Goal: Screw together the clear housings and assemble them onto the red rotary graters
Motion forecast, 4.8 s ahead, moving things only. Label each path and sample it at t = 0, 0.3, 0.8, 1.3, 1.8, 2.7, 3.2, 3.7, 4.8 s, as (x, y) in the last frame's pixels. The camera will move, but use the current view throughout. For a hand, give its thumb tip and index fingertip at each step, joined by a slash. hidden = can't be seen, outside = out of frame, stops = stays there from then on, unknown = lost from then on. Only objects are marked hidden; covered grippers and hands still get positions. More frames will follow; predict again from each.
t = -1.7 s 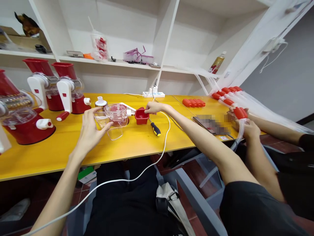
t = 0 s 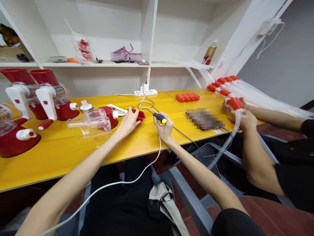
red cup-shaped food pusher: (140, 116) (138, 117) (135, 117) (131, 119) stops
black and yellow screwdriver: (158, 117) (158, 116) (158, 118) (171, 111) (135, 53) (68, 42) (63, 54) (20, 53) (32, 54)
clear plastic grater housing: (92, 124) (92, 124) (92, 124) (100, 124) (102, 123) (96, 129) stops
left hand: (138, 121)/(138, 114) (141, 123)/(135, 113) (135, 128)/(139, 113) (104, 122)/(85, 104) (106, 122)/(94, 106) (97, 132)/(88, 121) stops
right hand: (154, 118)/(156, 113) (154, 118)/(156, 113) (154, 118)/(156, 115) (167, 110)/(170, 110) (126, 34)/(146, 47) (51, 34)/(58, 23) (44, 40)/(53, 35) outside outside

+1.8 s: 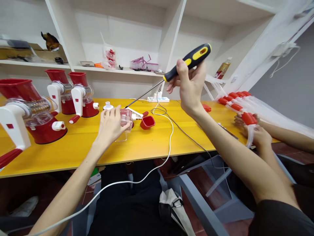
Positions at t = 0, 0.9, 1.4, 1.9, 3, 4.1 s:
black and yellow screwdriver: (179, 68) (125, 58) (117, 65) (92, 63) (99, 64) hidden
clear plastic grater housing: (123, 123) (118, 127) stops
left hand: (129, 122)/(120, 106) (123, 129)/(116, 119) stops
right hand: (179, 55)/(186, 63) (118, 50)/(127, 44) (110, 53)/(120, 51) (78, 40)/(79, 25) (87, 24)/(84, 30) unknown

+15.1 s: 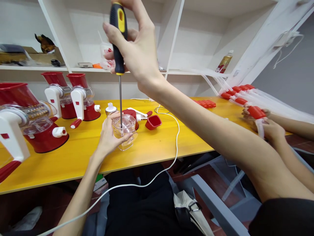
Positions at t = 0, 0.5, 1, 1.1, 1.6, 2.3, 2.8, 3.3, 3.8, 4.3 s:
black and yellow screwdriver: hidden (126, 42) (138, 48) (137, 47) (132, 49) (130, 57) (131, 58) (132, 58) (125, 57) (125, 56)
left hand: (132, 133)/(121, 116) (131, 133)/(122, 117) (131, 132)/(128, 122) stops

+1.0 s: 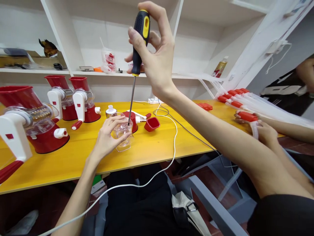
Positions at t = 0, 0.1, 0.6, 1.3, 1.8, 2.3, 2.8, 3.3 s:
black and yellow screwdriver: (138, 58) (137, 57) (133, 58) (131, 66) (131, 67) (133, 66) (126, 65) (126, 64)
right hand: (133, 31)/(139, 11) (133, 33)/(138, 12) (123, 31)/(131, 12) (123, 43)/(126, 19) (118, 36)/(123, 23) (123, 35)/(127, 25) (116, 24)/(111, 22) (119, 23)/(117, 19)

